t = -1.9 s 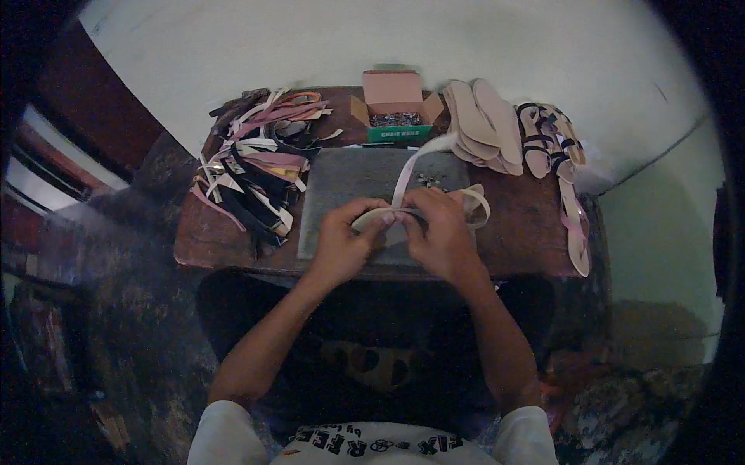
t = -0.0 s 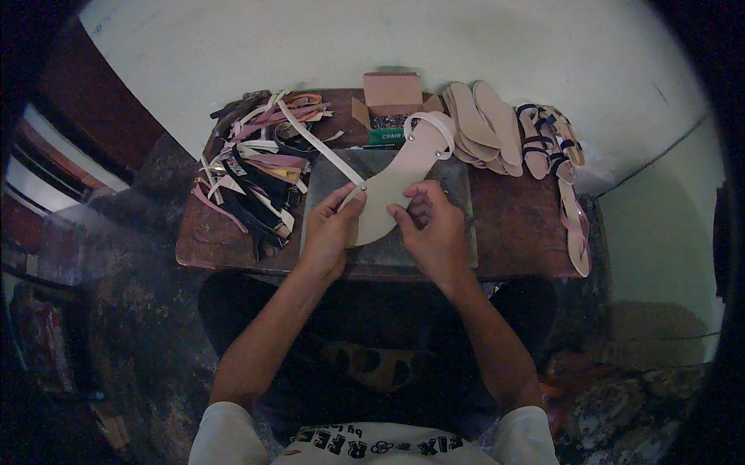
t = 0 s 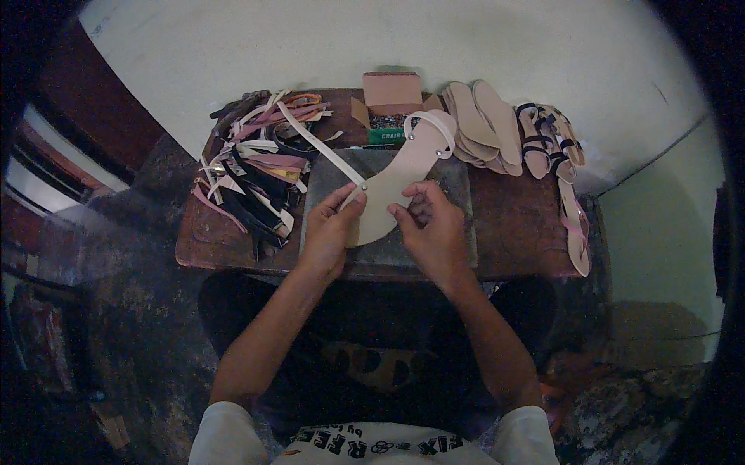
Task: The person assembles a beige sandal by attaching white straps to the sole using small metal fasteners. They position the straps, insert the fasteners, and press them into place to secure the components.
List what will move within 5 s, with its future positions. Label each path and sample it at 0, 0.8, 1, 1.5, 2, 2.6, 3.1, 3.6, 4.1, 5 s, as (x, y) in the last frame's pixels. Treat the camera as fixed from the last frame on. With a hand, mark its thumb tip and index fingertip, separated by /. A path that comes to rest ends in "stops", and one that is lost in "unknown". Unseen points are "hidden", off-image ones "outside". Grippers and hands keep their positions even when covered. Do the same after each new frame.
beige sandal: (398, 181) (400, 175) (403, 176) (430, 228) (396, 179) (369, 154) (392, 167) (398, 171) (394, 172) (385, 164)
white strap: (319, 146) (306, 158) (314, 150) (393, 241) (390, 217) (367, 182) (372, 183) (390, 164) (390, 166) (378, 179)
left hand: (362, 195)/(364, 187) (365, 192)/(366, 194) (366, 193)/(363, 192) (391, 223)/(392, 207) (359, 196)/(353, 184) (337, 178)/(342, 172) (352, 183)/(350, 178) (359, 192)/(365, 185) (374, 198)/(365, 184) (369, 195)/(360, 186)
right hand: (396, 209)/(409, 195) (398, 209)/(406, 191) (404, 204)/(412, 187) (393, 223)/(393, 199) (395, 235)/(389, 213) (402, 213)/(399, 199) (393, 212)/(397, 204) (399, 202)/(403, 199) (400, 202)/(403, 196) (389, 211)/(397, 199)

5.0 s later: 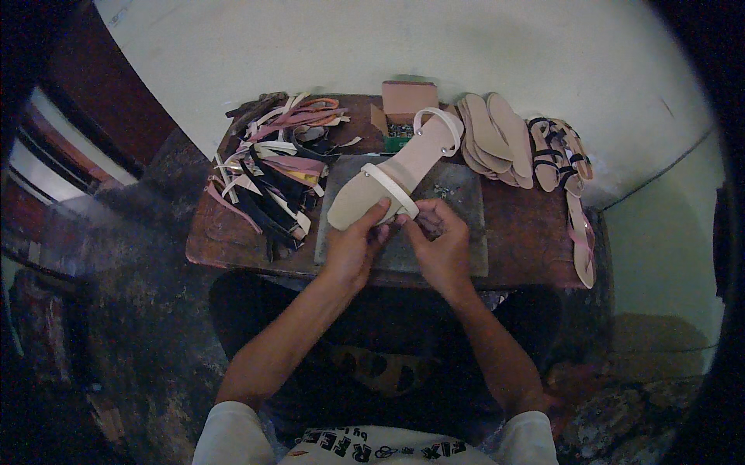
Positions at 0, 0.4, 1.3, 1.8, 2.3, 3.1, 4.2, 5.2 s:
beige sandal: (400, 173) (396, 173) (401, 175) (420, 187) (414, 172) (410, 163) (407, 164) (426, 187)
white strap: (392, 187) (384, 189) (389, 183) (399, 198) (382, 192) (377, 188) (371, 189) (414, 194)
left hand: (383, 203)/(375, 193) (376, 201)/(370, 190) (383, 200)/(372, 186) (393, 207)/(383, 190) (389, 204)/(380, 184) (385, 201)/(377, 179) (385, 202)/(373, 177) (393, 200)/(392, 201)

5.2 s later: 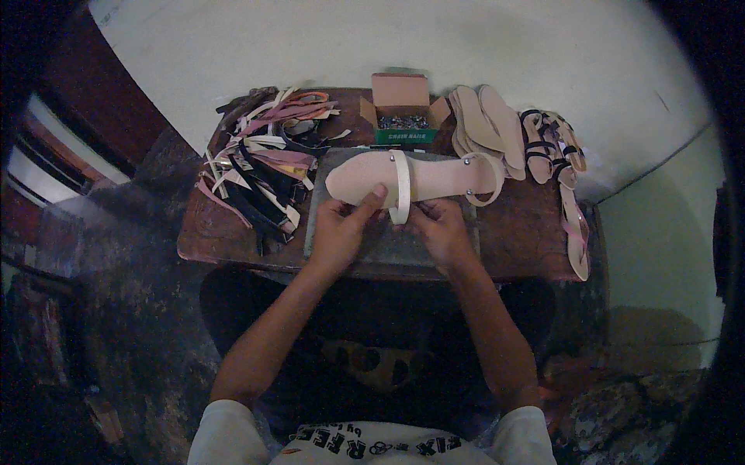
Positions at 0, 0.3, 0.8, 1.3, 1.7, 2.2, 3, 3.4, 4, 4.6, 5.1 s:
beige sandal: (417, 179) (414, 181) (411, 177) (414, 180) (412, 174) (413, 173) (413, 177) (414, 183) (415, 186) (391, 166) (388, 160)
white strap: (404, 186) (401, 187) (391, 186) (390, 188) (382, 188) (378, 188) (390, 186) (392, 188) (403, 190) (364, 178) (371, 168)
left hand: (383, 192)/(382, 193) (381, 194)/(380, 192) (377, 192)/(375, 188) (376, 190)/(377, 185) (373, 188)/(375, 182) (372, 191)/(374, 183) (375, 189)/(377, 186) (377, 192)/(378, 195) (383, 197)/(382, 199) (359, 187)/(360, 181) (362, 177)/(357, 174)
right hand: (403, 206)/(395, 203) (402, 206)/(394, 204) (396, 209)/(392, 205) (397, 212)/(395, 206) (397, 209)/(395, 208) (398, 209)/(396, 208) (405, 203)/(397, 200) (399, 209)/(395, 198) (402, 209)/(402, 192) (422, 194)/(415, 188) (443, 194)/(438, 185)

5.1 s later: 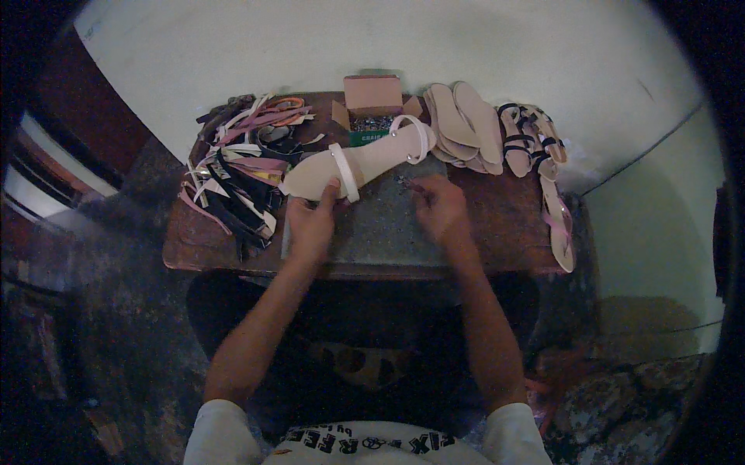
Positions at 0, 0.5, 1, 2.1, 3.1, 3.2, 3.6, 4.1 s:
beige sandal: (361, 162) (366, 168) (374, 166) (381, 174) stops
white strap: (345, 171) (352, 176) (364, 177) (377, 183) (375, 186) (375, 187) stops
left hand: (335, 180)/(331, 177) (338, 184)/(334, 179) (344, 187)/(340, 186) (353, 194)/(346, 189) (358, 201)/(350, 188) (359, 201)/(350, 188) (358, 203)/(347, 189) (357, 205)/(349, 195)
right hand: (418, 193)/(413, 184) (405, 198)/(399, 188) (379, 208)/(376, 199) (375, 213)/(371, 201) stops

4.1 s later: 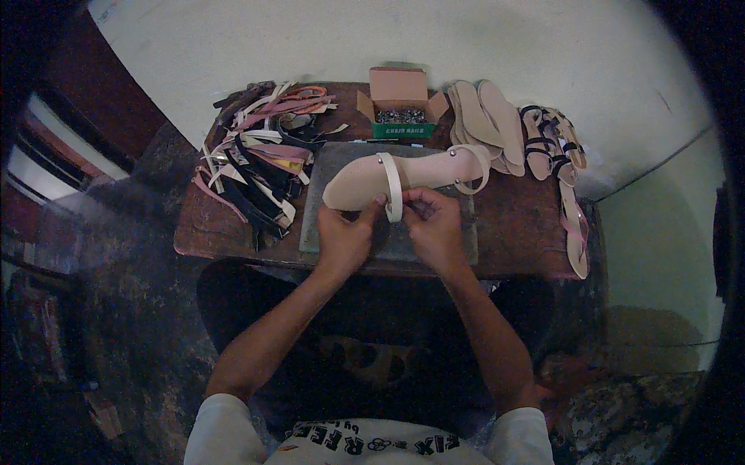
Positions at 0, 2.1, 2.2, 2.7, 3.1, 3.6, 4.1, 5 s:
beige sandal: (410, 172) (408, 163) (406, 159) (415, 163) (416, 164) (415, 165) (417, 165) (375, 218)
white strap: (395, 185) (383, 178) (365, 180) (364, 183) (366, 184) (370, 183) (372, 182) (410, 175)
left hand: (381, 198)/(373, 187) (376, 190)/(369, 179) (373, 190)/(367, 175) (381, 190)/(376, 172) (383, 191)/(378, 173) (383, 193)/(379, 176) (379, 191)/(373, 176) (342, 167)/(350, 171)
right hand: (397, 209)/(395, 200) (394, 198)/(398, 196) (390, 199)/(393, 197) (392, 204)/(397, 196) (393, 204)/(398, 199) (394, 203)/(397, 198) (397, 198)/(400, 193) (419, 198)/(421, 187)

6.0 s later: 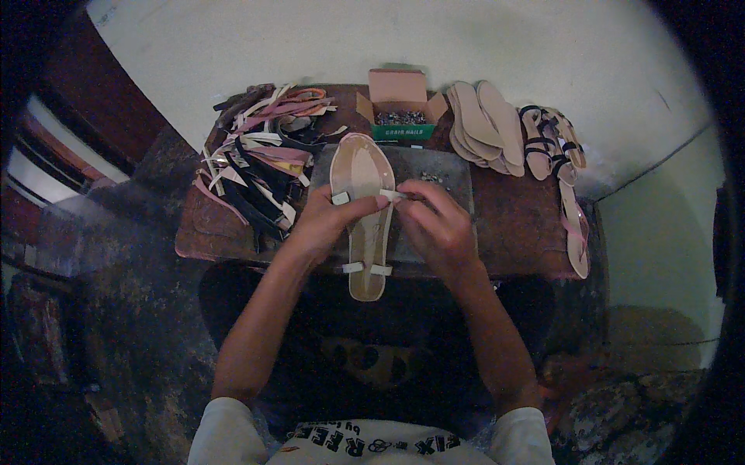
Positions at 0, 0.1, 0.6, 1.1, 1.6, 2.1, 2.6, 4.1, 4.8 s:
white strap: (391, 195) (391, 196) (389, 197) (392, 207) stops
left hand: (379, 200)/(378, 193) (379, 202)/(378, 192) (379, 203)/(376, 190) (387, 214)/(378, 196) stops
right hand: (405, 214)/(404, 202) (404, 216)/(404, 205) (403, 200)/(408, 184) (399, 215)/(400, 197) stops

